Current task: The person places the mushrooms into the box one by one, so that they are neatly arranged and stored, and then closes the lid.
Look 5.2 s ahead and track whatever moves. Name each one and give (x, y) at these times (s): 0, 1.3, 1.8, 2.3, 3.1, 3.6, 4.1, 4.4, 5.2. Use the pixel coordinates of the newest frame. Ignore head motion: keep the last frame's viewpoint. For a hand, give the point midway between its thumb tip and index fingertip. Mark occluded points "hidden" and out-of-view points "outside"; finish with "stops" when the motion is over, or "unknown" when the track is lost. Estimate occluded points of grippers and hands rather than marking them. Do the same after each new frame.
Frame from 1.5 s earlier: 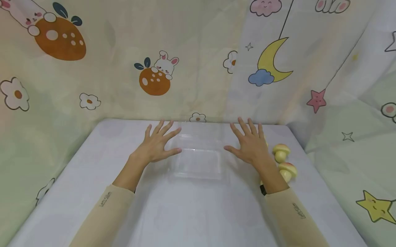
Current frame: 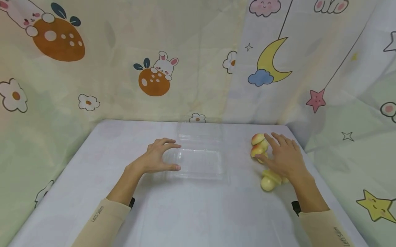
yellow toy mushroom with red-tinged cap: (287, 171) (287, 171) (287, 171) (287, 171) (286, 171) (285, 171) (286, 169) (291, 164) (270, 150)
left hand: (182, 158) (181, 164) (180, 165) (179, 166) (174, 165) stops
right hand: (264, 145) (291, 149) (297, 155) (298, 160) (291, 165) (290, 165) (292, 163) (298, 158) (275, 144)

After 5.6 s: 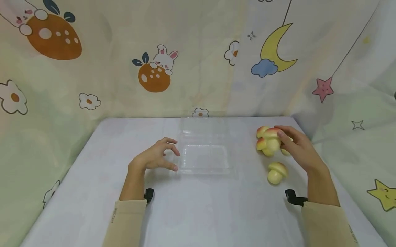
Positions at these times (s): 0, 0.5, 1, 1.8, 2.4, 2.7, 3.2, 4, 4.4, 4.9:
yellow toy mushroom with red-tinged cap: (273, 139) (262, 134) (251, 133) (233, 132) (222, 134) (216, 135) (207, 133) (194, 142) (192, 145) (191, 148)
right hand: (280, 132) (267, 127) (255, 126) (235, 126) (225, 127) (218, 128) (208, 128) (193, 137) (191, 140) (189, 144)

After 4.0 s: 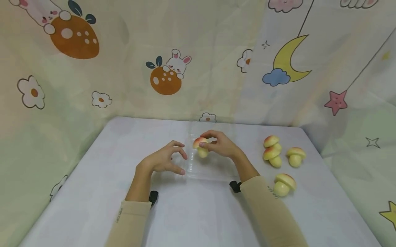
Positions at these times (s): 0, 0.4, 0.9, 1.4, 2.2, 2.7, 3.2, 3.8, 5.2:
yellow toy mushroom with red-tinged cap: (202, 147) (200, 149) (198, 152) stops
right hand: (201, 141) (199, 144) (197, 148) (195, 150) (193, 144) (203, 140) (211, 139) (221, 145) (257, 138)

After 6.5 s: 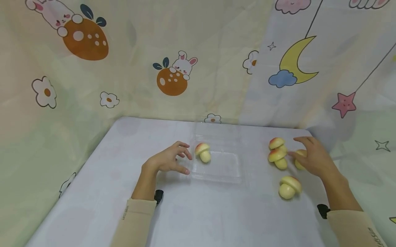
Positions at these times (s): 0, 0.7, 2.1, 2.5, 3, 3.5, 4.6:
yellow toy mushroom with red-tinged cap: (300, 159) (300, 159) (300, 159) (302, 159) (303, 158) (306, 156) (301, 147)
right hand: (294, 147) (300, 148) (303, 154) (303, 155) (305, 156) (308, 154) (307, 146)

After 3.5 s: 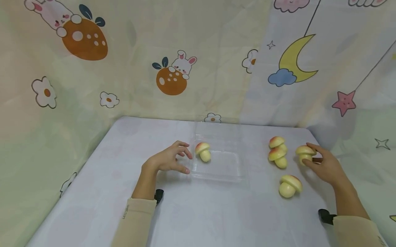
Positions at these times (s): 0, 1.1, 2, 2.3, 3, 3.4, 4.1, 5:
yellow toy mushroom with red-tinged cap: (306, 154) (301, 146) (280, 140) (275, 138) (264, 136) (253, 137) (240, 138) (224, 142)
right hand: (308, 153) (307, 145) (286, 139) (280, 138) (269, 136) (257, 136) (243, 137) (227, 143)

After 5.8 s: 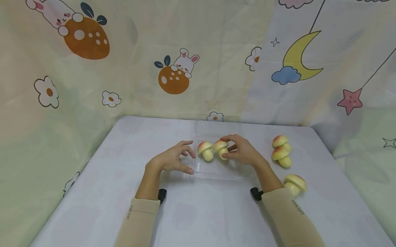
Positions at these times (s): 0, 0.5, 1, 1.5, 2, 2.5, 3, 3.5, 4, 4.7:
right hand: (223, 149) (221, 150) (219, 150) (223, 149) (226, 147) (231, 148) (236, 150) (244, 151) (257, 155) (269, 162)

